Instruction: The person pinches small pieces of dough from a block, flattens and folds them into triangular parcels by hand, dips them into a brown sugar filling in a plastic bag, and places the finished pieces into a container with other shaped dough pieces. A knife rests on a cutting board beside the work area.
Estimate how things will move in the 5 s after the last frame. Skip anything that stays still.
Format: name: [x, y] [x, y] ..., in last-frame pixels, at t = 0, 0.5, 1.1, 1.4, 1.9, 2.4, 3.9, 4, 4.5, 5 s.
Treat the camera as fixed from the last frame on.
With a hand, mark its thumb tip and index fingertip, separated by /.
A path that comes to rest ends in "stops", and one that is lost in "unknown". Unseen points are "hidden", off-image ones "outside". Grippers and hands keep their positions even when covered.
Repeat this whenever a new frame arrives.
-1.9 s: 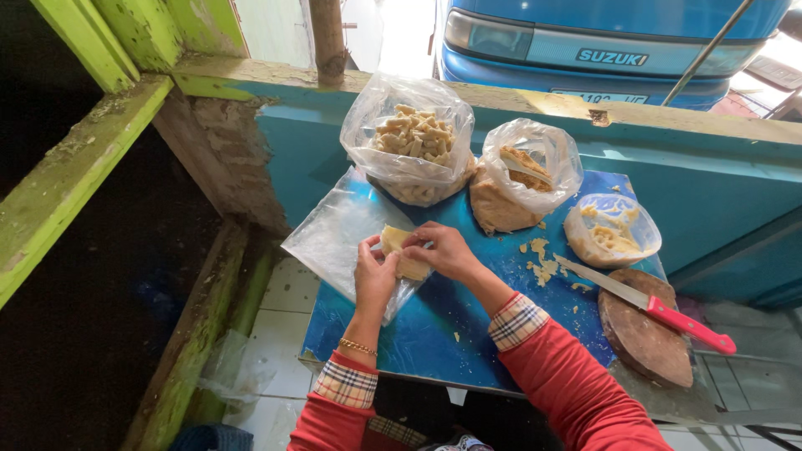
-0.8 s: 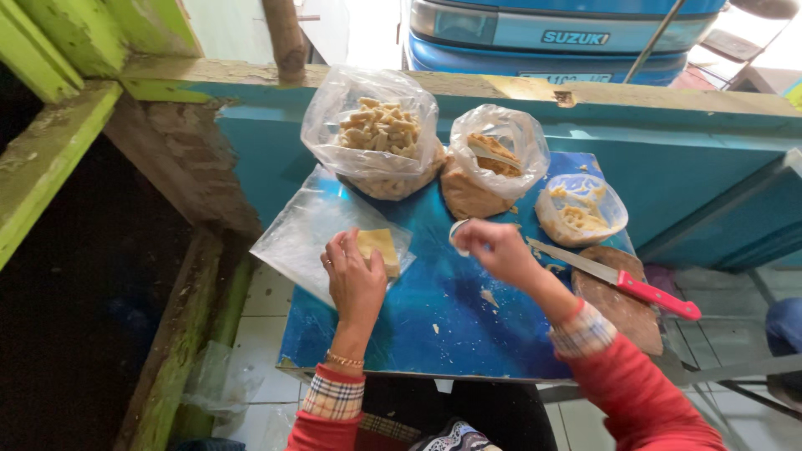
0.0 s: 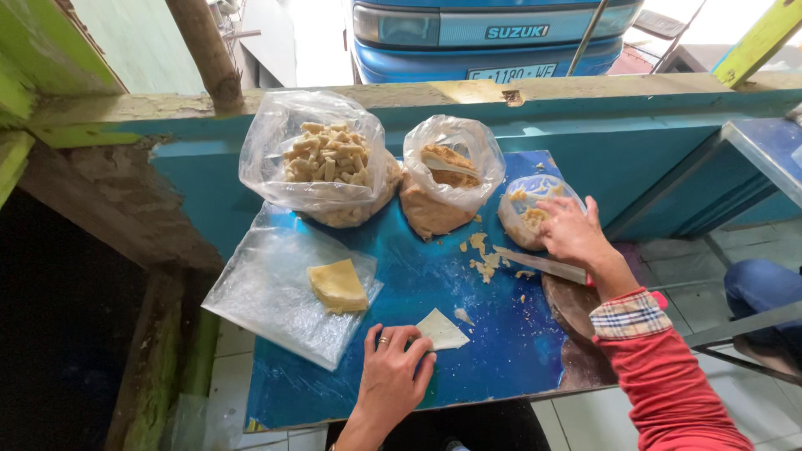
small white plastic spoon: [447, 165] [447, 165] [447, 165] [447, 165] [447, 165] [447, 165] [472, 168] [472, 184] [449, 329] [449, 326]
left hand: [431, 357]/[428, 348] [432, 357]/[429, 348] [429, 356]/[428, 347] [430, 357]/[430, 346] [430, 355]/[430, 346] [431, 357]/[430, 350] [429, 356]/[427, 349] [423, 349]/[424, 342] [429, 350]/[436, 332] [411, 343]/[410, 332]
right hand: [542, 240]/[540, 236] [533, 234]/[533, 226] [494, 285]/[475, 269] [468, 326]/[437, 313] [463, 322]/[432, 307] [524, 237]/[532, 212] [490, 166]/[489, 165] [490, 184]/[489, 183] [472, 328]/[463, 316] [482, 333]/[465, 315]

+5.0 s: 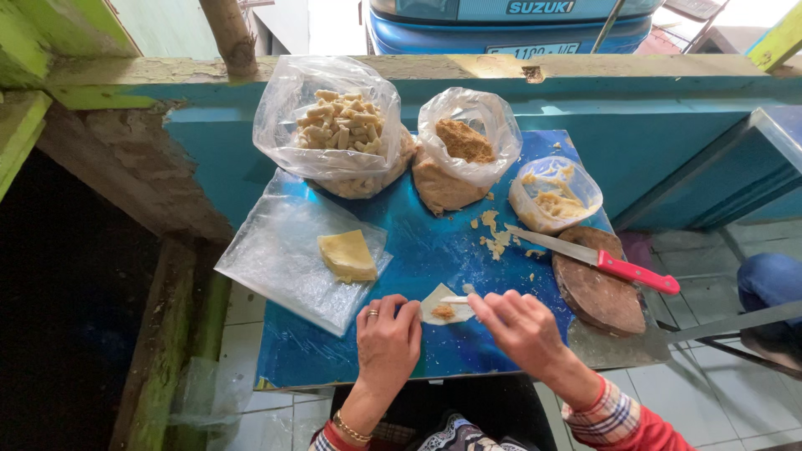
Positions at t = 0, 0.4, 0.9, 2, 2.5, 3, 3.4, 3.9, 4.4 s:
thin pale dough wrapper: [444, 307] [444, 307] [445, 308] [444, 304] [445, 301] [445, 304] [446, 302] [443, 295] [398, 156]
small white plastic spoon: [455, 299] [481, 150] stops
left hand: [416, 317]/[416, 306] [424, 316]/[419, 311] [424, 313]/[418, 313] [436, 318]/[436, 317] [438, 321]/[438, 313] [440, 306]/[437, 306] [439, 306]/[439, 303] [440, 302]/[440, 295] [439, 290]/[434, 301]
right hand: [487, 310]/[472, 291] [496, 139]/[490, 133] [467, 322]/[473, 313] [448, 318]/[452, 314] [450, 317]/[450, 314] [451, 318]/[454, 312] [455, 321]/[450, 306] [449, 301]/[447, 285] [416, 175]/[402, 150]

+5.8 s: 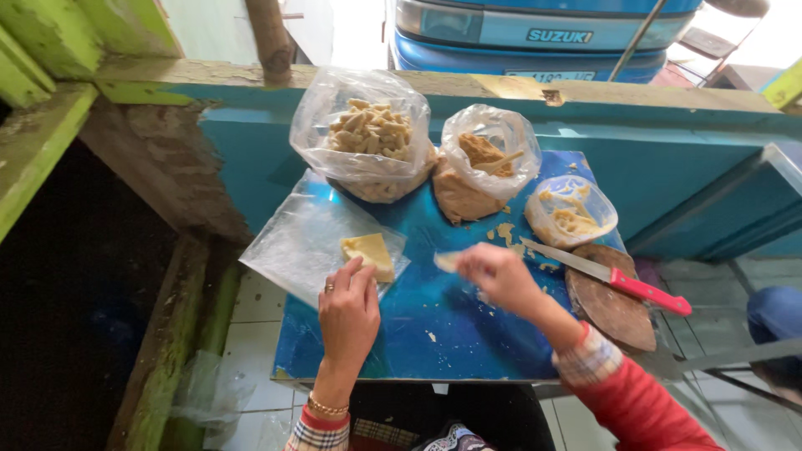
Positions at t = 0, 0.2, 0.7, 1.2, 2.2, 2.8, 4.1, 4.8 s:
thin pale dough wrapper: [447, 262] [455, 301] [461, 305] stops
small white plastic spoon: [500, 163] [500, 163] [500, 163] [500, 163] [500, 163] [497, 165] [499, 169] [506, 178]
left hand: [372, 285]/[371, 271] [440, 321]/[442, 305] [440, 321]/[441, 318] [438, 319]/[439, 315] [439, 320]/[439, 317] [436, 317]/[433, 313] [435, 315]/[436, 309] [437, 315]/[438, 307]
right hand: [466, 269]/[461, 270] [466, 332]/[460, 318] [563, 242]/[560, 237] [503, 283]/[483, 272] [554, 239]/[556, 223] [496, 163]/[506, 161] [522, 168]/[514, 170] [527, 177]/[520, 179]

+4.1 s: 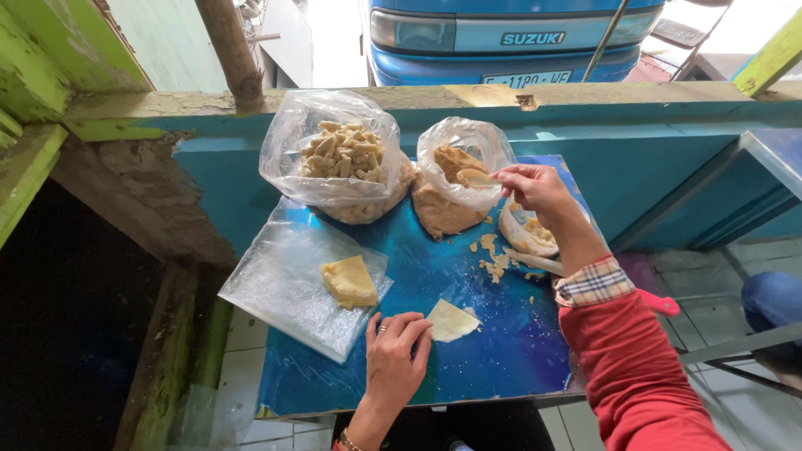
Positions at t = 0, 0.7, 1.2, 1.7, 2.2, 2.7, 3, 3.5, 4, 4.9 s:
small white plastic spoon: [479, 179] [488, 187] [459, 318] [466, 303] [465, 170] [469, 178] stops
left hand: [427, 333]/[427, 326] [428, 332]/[429, 325] [436, 336]/[447, 317] [421, 333]/[418, 321] [423, 329]/[413, 321] [427, 324]/[425, 323] [438, 329]/[437, 322] [438, 325]/[437, 323] [433, 311]/[429, 310] [441, 329]/[439, 329]
right hand: [504, 175]/[496, 178] [509, 184]/[503, 186] [478, 314]/[471, 306] [500, 307]/[482, 292] [472, 193]/[474, 174] [469, 325]/[474, 318] [457, 333]/[458, 322] [450, 329]/[445, 321] [447, 327]/[446, 320] [449, 321]/[452, 318]

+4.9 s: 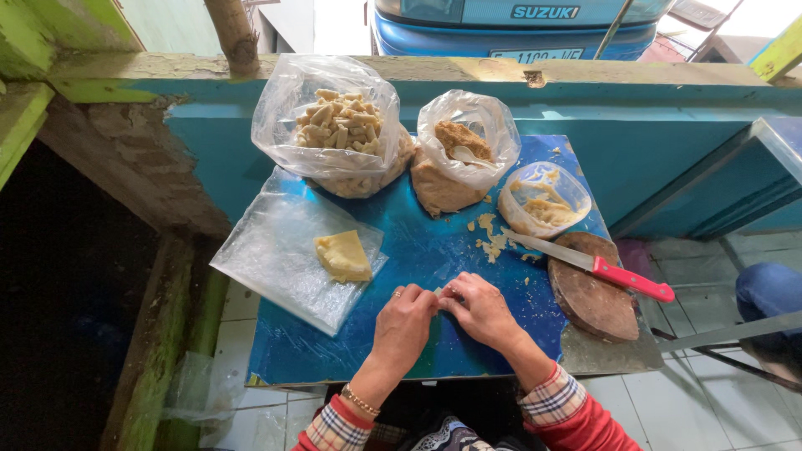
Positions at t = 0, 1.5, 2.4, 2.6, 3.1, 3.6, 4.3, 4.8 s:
thin pale dough wrapper: [439, 296] [456, 300] [439, 295] [435, 299] [434, 303] [449, 307] stops
left hand: [434, 306]/[431, 307] [442, 308]/[444, 305] [429, 284]/[423, 286] [428, 287]/[423, 289] [425, 280]/[419, 278] [438, 321]/[435, 321] stops
right hand: [442, 299]/[445, 296] [467, 305]/[472, 295] [445, 309]/[445, 295] [439, 311]/[439, 296] [441, 318]/[437, 310] [466, 331]/[462, 318] [466, 310]/[473, 295] [456, 309]/[458, 300]

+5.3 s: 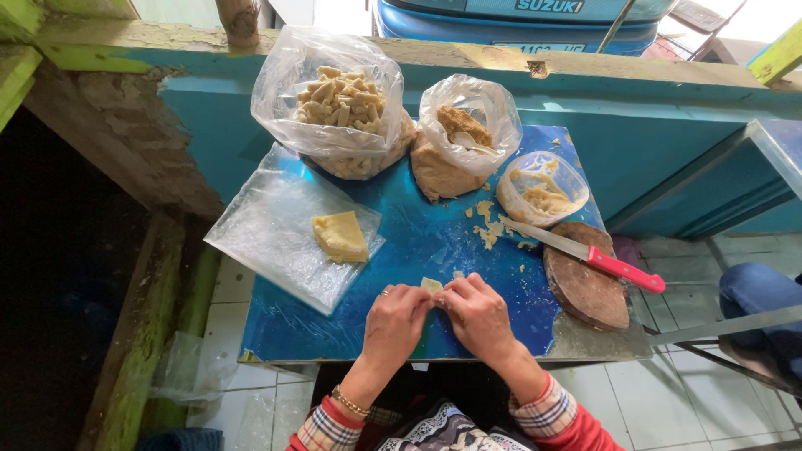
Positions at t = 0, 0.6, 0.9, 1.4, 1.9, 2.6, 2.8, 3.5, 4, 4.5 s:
thin pale dough wrapper: [432, 289] [431, 295] [434, 296] [435, 291] [407, 161] hidden hidden hidden hidden hidden
thin pale dough wrapper: hidden hidden hidden hidden hidden [348, 237] [346, 238] [417, 278] [423, 292] [424, 293]
left hand: [428, 301]/[425, 299] [423, 297]/[419, 297] [424, 297]/[421, 300] [426, 293]/[429, 288] [410, 283]/[418, 270] [387, 279]/[392, 268] [329, 257]/[332, 243] [378, 278]/[382, 261] [395, 307]/[400, 301] [399, 306]/[398, 304]
right hand: [441, 305]/[439, 298] [438, 307]/[442, 301] [440, 298]/[446, 284] [448, 302]/[438, 277] [426, 173]/[422, 163] [353, 238]/[355, 232] [353, 233]/[354, 229] [441, 283]/[440, 278] [532, 210]/[539, 197] [536, 220]/[547, 206]

